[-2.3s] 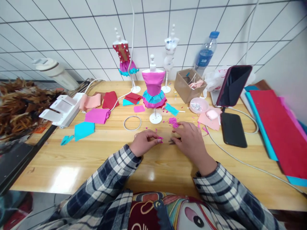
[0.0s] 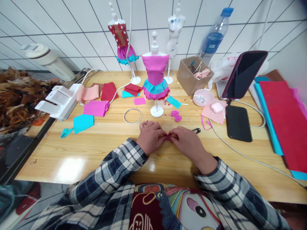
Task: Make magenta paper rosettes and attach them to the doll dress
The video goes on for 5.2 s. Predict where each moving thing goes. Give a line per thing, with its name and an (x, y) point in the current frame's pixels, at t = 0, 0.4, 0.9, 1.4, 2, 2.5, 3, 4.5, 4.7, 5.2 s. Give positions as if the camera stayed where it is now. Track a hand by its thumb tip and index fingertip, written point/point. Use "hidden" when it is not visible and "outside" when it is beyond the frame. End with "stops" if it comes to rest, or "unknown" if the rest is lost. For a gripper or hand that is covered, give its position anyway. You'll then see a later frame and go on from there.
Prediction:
magenta paper rosette: (168, 137) (168, 137) (168, 136) (167, 136) (166, 135) stops
left hand: (167, 137)/(166, 136) (166, 137)/(165, 137) (166, 136)/(165, 137) (166, 135)/(164, 136) (165, 133)/(164, 133) (166, 134)/(163, 134) (164, 130)/(161, 127) (165, 132)/(162, 133) (164, 131)/(162, 129) (165, 135)/(163, 135)
right hand: (172, 137)/(170, 138) (172, 137)/(171, 137) (172, 136)/(171, 137) (170, 135)/(169, 136) (169, 134)/(169, 135) (164, 134)/(164, 136) (163, 133)/(164, 132) (165, 133)/(165, 134) (165, 132)/(166, 133) (165, 133)/(164, 131)

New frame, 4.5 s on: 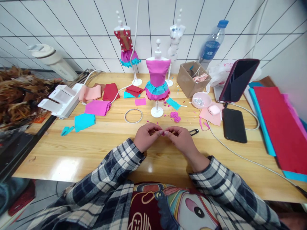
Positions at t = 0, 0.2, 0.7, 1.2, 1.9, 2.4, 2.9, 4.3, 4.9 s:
right hand: (165, 133)/(164, 134) (165, 131)/(165, 133) (165, 133)/(164, 130) (166, 133)/(168, 134) (171, 134)/(168, 134) (169, 138)/(169, 137) (168, 137)/(169, 137) (166, 135)/(165, 137) (167, 130)/(164, 132)

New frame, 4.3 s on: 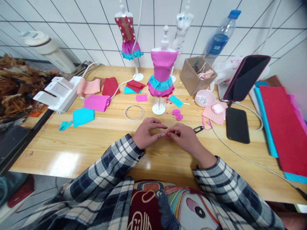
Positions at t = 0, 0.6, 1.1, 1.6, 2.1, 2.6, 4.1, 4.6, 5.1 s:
magenta paper rosette: (168, 135) (166, 131) (166, 128) (165, 128) (164, 130) (164, 128) (158, 122) (164, 128) (160, 128)
black thread snips: (197, 130) (197, 130) (197, 130) (197, 130) (197, 130) (197, 130) (183, 128) (179, 129) (177, 129)
left hand: (166, 134)/(167, 128) (166, 131)/(163, 131) (165, 128)/(163, 127) (165, 129)/(162, 129) (165, 129)/(163, 129) (166, 129)/(164, 129) (160, 125)/(158, 124) (160, 127)/(161, 127) (163, 130)/(160, 130)
right hand: (168, 133)/(167, 135) (169, 128)/(165, 129) (166, 130)/(166, 130) (167, 130)/(166, 130) (167, 132)/(167, 133) (167, 130)/(167, 129) (181, 116)/(176, 116) (165, 130)/(167, 131) (169, 128)/(166, 127)

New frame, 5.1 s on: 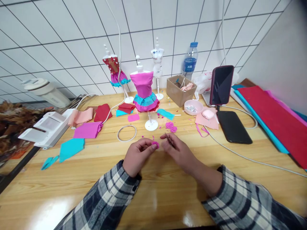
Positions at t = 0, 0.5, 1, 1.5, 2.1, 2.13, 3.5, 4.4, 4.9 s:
magenta paper rosette: (155, 145) (155, 148) (156, 148) (157, 149) (157, 149) (157, 149) (160, 146) (160, 148) (162, 143)
black thread snips: (170, 141) (164, 146) (166, 149) (164, 149) (163, 148) (162, 148) (173, 140) (174, 142) (176, 139)
left hand: (159, 146)/(156, 147) (159, 149)/(156, 150) (160, 150)/(156, 151) (160, 150)/(157, 152) (160, 150)/(158, 151) (160, 150)/(158, 151) (160, 148)/(159, 150) (159, 147)/(158, 146) (163, 150)/(161, 147)
right hand: (164, 142)/(162, 143) (164, 144)/(165, 152) (162, 147)/(166, 155) (162, 148)/(167, 156) (162, 147)/(166, 156) (162, 147)/(166, 156) (163, 145)/(164, 143) (161, 149)/(163, 150) (163, 144)/(166, 145)

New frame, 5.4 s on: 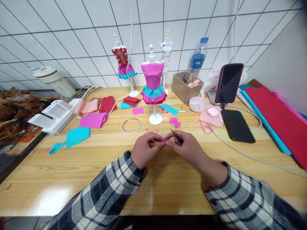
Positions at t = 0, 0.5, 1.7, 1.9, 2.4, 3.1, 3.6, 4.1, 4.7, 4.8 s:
magenta paper rosette: (164, 141) (165, 136) (160, 135) (160, 135) (160, 136) (161, 136) (164, 137) (175, 124) (179, 119) (180, 119)
black thread snips: (177, 137) (179, 133) (166, 140) (166, 140) (166, 141) (167, 143) (176, 136) (188, 122) (187, 115) (188, 115)
left hand: (166, 142)/(164, 143) (168, 140)/(165, 140) (163, 137)/(161, 137) (163, 137)/(161, 137) (163, 137)/(162, 138) (164, 138)/(162, 138) (166, 140)/(163, 141) (164, 140)/(164, 134) (133, 130)/(132, 127) (133, 131)/(133, 127)
right hand: (166, 142)/(167, 140) (166, 137)/(168, 138) (166, 140)/(169, 150) (166, 140)/(168, 150) (165, 140)/(168, 150) (165, 141)/(168, 149) (166, 140)/(166, 138) (176, 123)/(176, 121) (182, 119)/(182, 114) (182, 119)/(182, 113)

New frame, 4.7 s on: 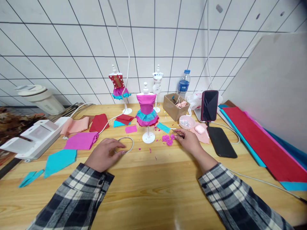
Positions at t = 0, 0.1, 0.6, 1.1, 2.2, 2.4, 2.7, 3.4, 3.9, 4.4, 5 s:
black thread snips: (178, 133) (180, 133) (186, 130) (175, 146) (174, 146) (168, 156) (169, 150) (163, 157) (164, 159) (160, 162) (162, 163)
thin white tape roll: (125, 144) (125, 144) (125, 144) (125, 144) (125, 144) (123, 146) (129, 143) (136, 148) (146, 155) (144, 162) (143, 162)
left hand: (126, 151)/(126, 147) (127, 152)/(127, 148) (124, 149)/(123, 149) (125, 151)/(123, 152) (143, 156)/(151, 151) (126, 156)/(126, 149) (129, 151)/(128, 151) (142, 159)/(144, 149) (148, 170)/(157, 165) (151, 175)/(156, 169) (152, 175)/(159, 161)
right hand: (175, 137)/(174, 132) (175, 137)/(175, 131) (178, 132)/(178, 129) (169, 146)/(167, 146) (168, 149)/(165, 149) (165, 158)/(161, 157) (165, 156)/(163, 150) (166, 157)/(160, 152) (160, 167)/(161, 157) (155, 171)/(155, 164) (155, 169)/(158, 166)

